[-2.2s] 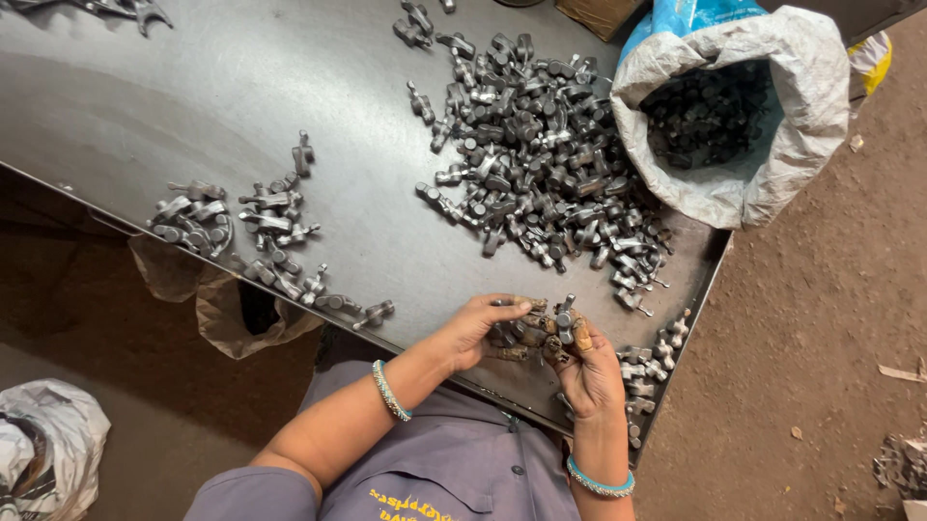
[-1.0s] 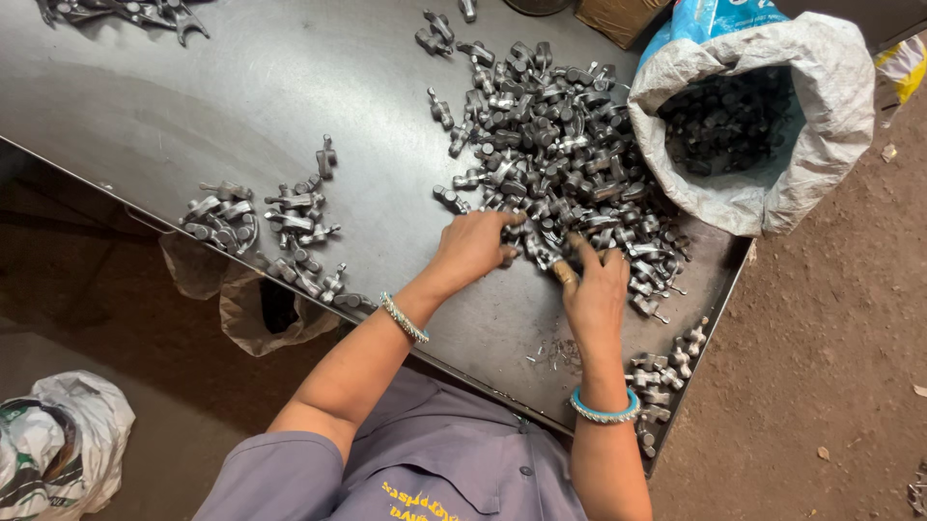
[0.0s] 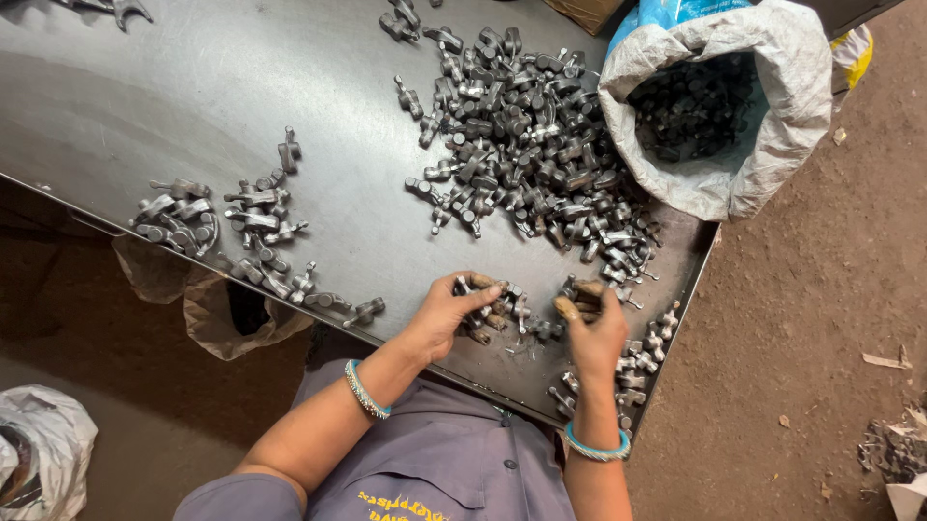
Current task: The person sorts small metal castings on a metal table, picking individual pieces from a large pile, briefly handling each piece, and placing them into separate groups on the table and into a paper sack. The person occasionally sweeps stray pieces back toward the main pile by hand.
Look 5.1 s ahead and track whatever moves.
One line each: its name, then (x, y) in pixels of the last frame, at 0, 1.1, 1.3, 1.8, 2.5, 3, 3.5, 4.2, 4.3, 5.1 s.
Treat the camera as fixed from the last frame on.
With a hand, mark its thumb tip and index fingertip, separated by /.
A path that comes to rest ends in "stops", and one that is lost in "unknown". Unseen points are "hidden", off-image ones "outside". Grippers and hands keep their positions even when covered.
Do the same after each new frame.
handful of metal castings: (477, 304) (454, 334) (474, 337) (496, 342) (451, 323) (484, 333) (489, 324) (471, 310) stops
small metal casting: (569, 294) (559, 326) (563, 330) (542, 335) hidden hidden hidden hidden hidden hidden
small metal casting: hidden hidden hidden hidden hidden (524, 289) (526, 289) (588, 340) (586, 342) hidden
left hand: (494, 290)/(496, 288) (475, 320)/(485, 316) (495, 319)/(499, 318) (510, 303)/(527, 321) (467, 297)/(480, 282) (503, 308)/(515, 304) (485, 286)/(516, 296) (481, 287)/(501, 276) stops
right hand: (558, 301)/(577, 289) (561, 343)/(578, 322) (570, 349)/(581, 329) (569, 348)/(564, 332) (538, 351)/(565, 315) (561, 342)/(573, 322) (534, 314)/(554, 289) (596, 355)/(586, 332) (594, 354)/(584, 332) (597, 304)/(636, 281)

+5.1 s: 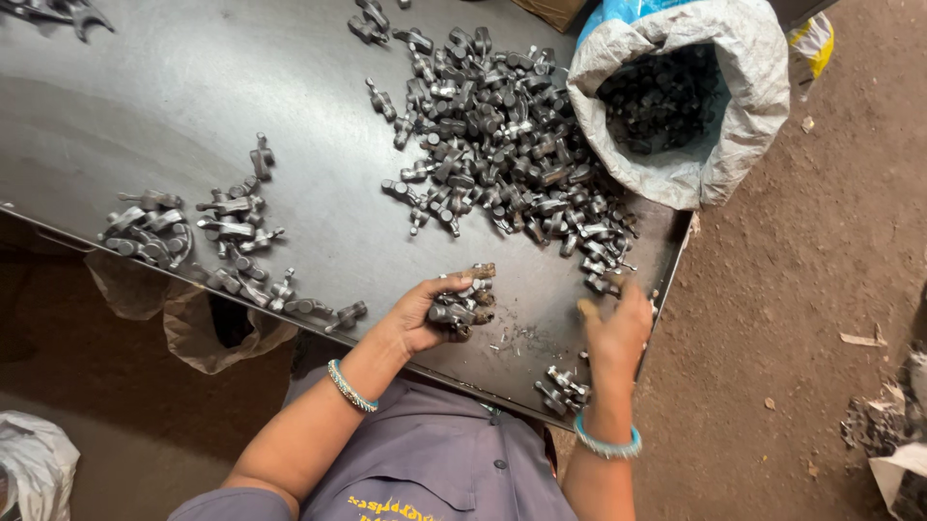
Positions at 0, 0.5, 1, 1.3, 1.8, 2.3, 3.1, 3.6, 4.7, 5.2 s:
handful of metal castings: (459, 307) (459, 319) (484, 342) (484, 342) (664, 131) hidden hidden hidden hidden hidden
small metal casting: hidden (573, 314) (548, 323) (550, 327) (642, 421) hidden hidden hidden hidden hidden
small metal casting: hidden hidden hidden hidden hidden hidden hidden (527, 333) (546, 326) (542, 325)
left hand: (467, 281)/(484, 273) (471, 293)/(491, 285) (501, 310)/(517, 306) (502, 308)/(517, 305) (665, 72)/(662, 100) (512, 287)/(507, 236) (502, 292)/(499, 245) (511, 337)/(505, 326) (498, 276)/(487, 245) (531, 339)/(517, 315)
right hand: (581, 298)/(617, 273) (584, 311)/(597, 300) (570, 321)/(568, 300) (572, 324)/(573, 303) (649, 409)/(655, 397) (596, 262)/(619, 237) (536, 311)/(560, 285) (527, 345)/(544, 321) (530, 335)/(540, 315) (558, 334)/(563, 314)

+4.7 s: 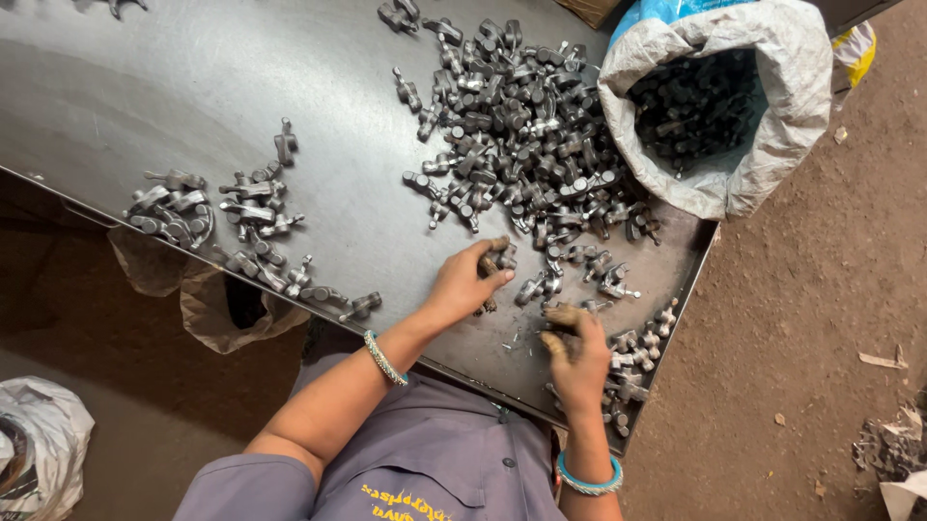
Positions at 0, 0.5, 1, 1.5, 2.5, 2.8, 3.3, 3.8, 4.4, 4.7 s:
small metal casting: (558, 327) (554, 326) (613, 388) hidden hidden hidden hidden hidden hidden hidden
small metal casting: (595, 305) (595, 305) (595, 305) (595, 305) (542, 336) (534, 342) (653, 403) hidden hidden hidden
small metal casting: hidden hidden hidden hidden hidden hidden (509, 293) (510, 294) (545, 314) (546, 330)
left hand: (512, 274)/(503, 242) (542, 340)/(529, 315) (547, 353)/(547, 313) (528, 299)/(555, 278) (535, 317)/(548, 298) (532, 317)/(540, 311) (501, 304)/(499, 268) (490, 307)/(491, 255) (495, 303)/(496, 268) (504, 302)/(500, 277)
right hand: (542, 335)/(553, 316) (570, 337)/(576, 317) (630, 386)/(637, 383) (677, 388)/(703, 398) (548, 350)/(560, 326) (548, 349)/(552, 329) (649, 418)/(669, 408) (554, 337)/(583, 317) (541, 333)/(573, 298) (550, 342)/(572, 321)

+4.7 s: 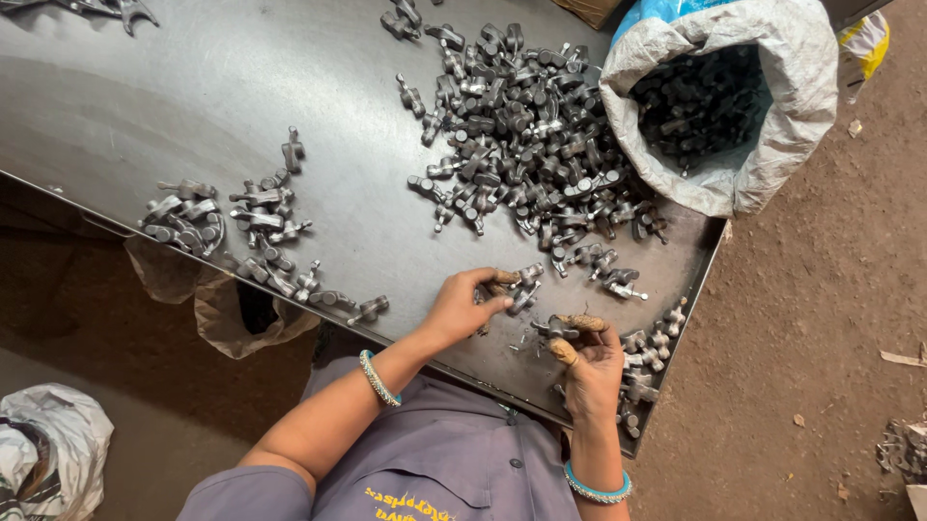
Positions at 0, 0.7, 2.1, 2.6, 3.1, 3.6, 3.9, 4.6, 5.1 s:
small metal casting: (553, 331) (533, 333) hidden hidden hidden hidden hidden hidden hidden
handful of metal castings: (500, 294) (507, 340) (501, 311) (474, 307) (490, 312) (497, 321) (488, 315) (514, 338) (630, 218)
small metal casting: hidden (529, 277) (562, 337) hidden hidden hidden hidden hidden hidden
small metal casting: hidden hidden hidden (521, 303) (546, 316) hidden hidden hidden hidden
small metal casting: hidden hidden hidden hidden hidden hidden (562, 299) (546, 335) hidden
left hand: (511, 303)/(507, 279) (519, 298)/(532, 315) (522, 300)/(532, 296) (486, 275)/(498, 278) (507, 288)/(514, 288) (511, 292)/(517, 292) (503, 289)/(510, 287) (532, 322)/(542, 313) (659, 188)/(654, 200)
right hand: (558, 343)/(580, 321) (561, 331)/(550, 327) (574, 347)/(573, 329) (516, 322)/(537, 298) (554, 332)/(564, 316) (576, 277)/(592, 243) (554, 313)/(578, 289) (568, 333)/(558, 320) (568, 314)/(607, 278)

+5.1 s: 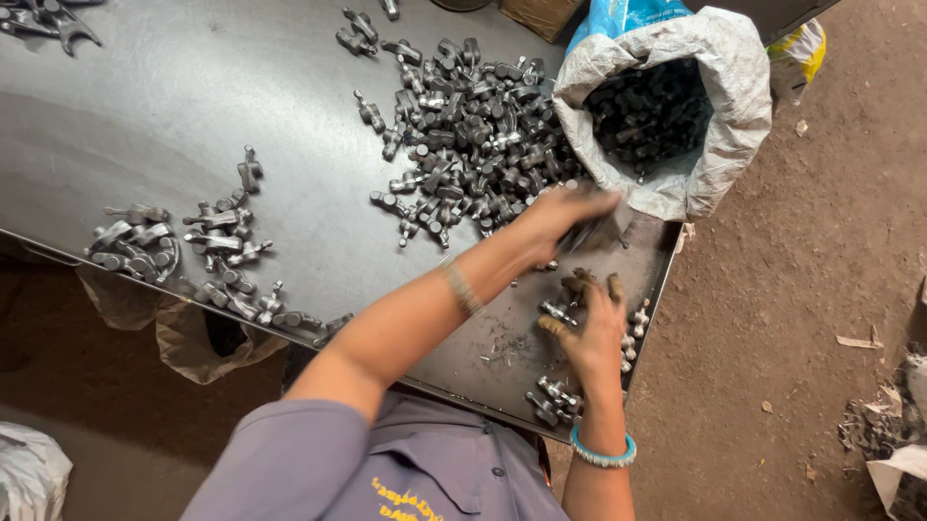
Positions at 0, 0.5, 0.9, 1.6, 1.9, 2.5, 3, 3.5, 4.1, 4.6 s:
small metal casting: (558, 313) (523, 311) (518, 338) (497, 340) hidden hidden hidden hidden hidden hidden
small metal casting: hidden hidden hidden (516, 311) (519, 313) (537, 336) (545, 342) (676, 417) hidden hidden
small metal casting: hidden hidden hidden (539, 318) (539, 318) (539, 318) (539, 318) (539, 318) (534, 319) (558, 338)
handful of metal castings: hidden hidden hidden hidden (469, 324) (460, 309) (459, 312) (482, 286) hidden hidden
left hand: (620, 195)/(616, 206) (529, 277)/(535, 246) (499, 347)/(500, 330) (490, 315)/(489, 334) (480, 295)/(483, 310) (465, 279)/(474, 294) (464, 282)/(473, 296) (509, 305)/(507, 274) (526, 276)/(553, 262) (507, 325)/(519, 301)
right hand: (540, 320)/(576, 283) (520, 346)/(522, 331) (536, 352)/(549, 330) (519, 352)/(520, 335) (517, 325)/(529, 303) (536, 348)/(557, 332) (561, 347)/(549, 333) (653, 407)/(671, 398) (534, 348)/(540, 327) (580, 341)/(594, 331)

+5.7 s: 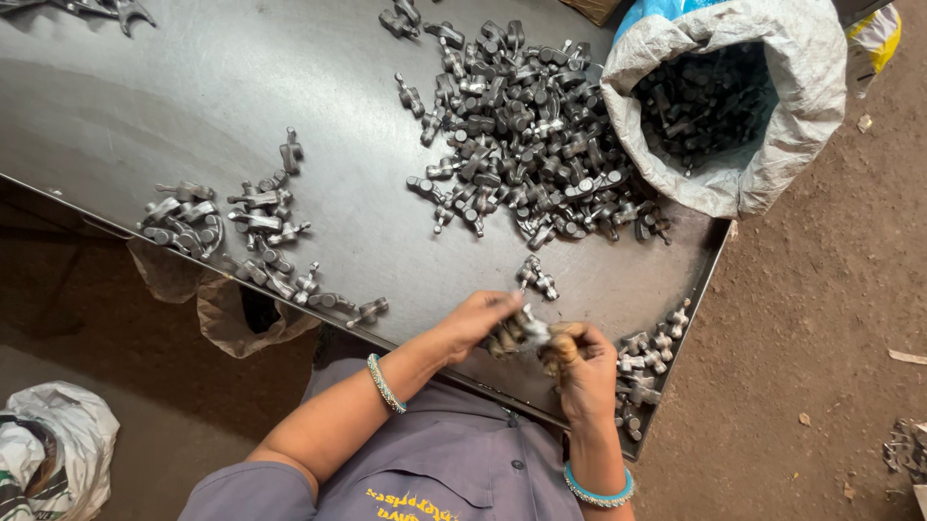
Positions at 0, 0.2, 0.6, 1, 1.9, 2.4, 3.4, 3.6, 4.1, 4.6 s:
small metal casting: (545, 284) (545, 284) (555, 291) (634, 349) hidden hidden hidden hidden hidden hidden
small metal casting: (529, 269) (529, 269) (529, 270) (532, 299) (532, 301) (561, 333) hidden hidden hidden hidden
small metal casting: hidden hidden hidden hidden hidden (520, 281) (543, 289) (574, 306) (578, 328) (724, 420)
handful of metal castings: (507, 333) (502, 312) (504, 280) (500, 293) (423, 189) (492, 280) (483, 295) (488, 300) (495, 302) (438, 222)
left hand: (521, 296)/(527, 318) (520, 284)/(520, 295) (524, 294)/(516, 259) (512, 309)/(522, 275) (432, 200)/(431, 178) (500, 293)/(511, 264) (505, 304)/(511, 286) (512, 313)/(520, 291) (517, 316)/(528, 292) (451, 240)/(454, 199)
right hand: (559, 336)/(557, 330) (542, 305)/(561, 284) (558, 310)/(579, 295) (648, 371)/(649, 348) (529, 316)/(540, 285) (577, 340)/(582, 323) (536, 303)/(558, 278) (559, 317)/(586, 295) (583, 346)/(606, 323) (704, 405)/(736, 399)

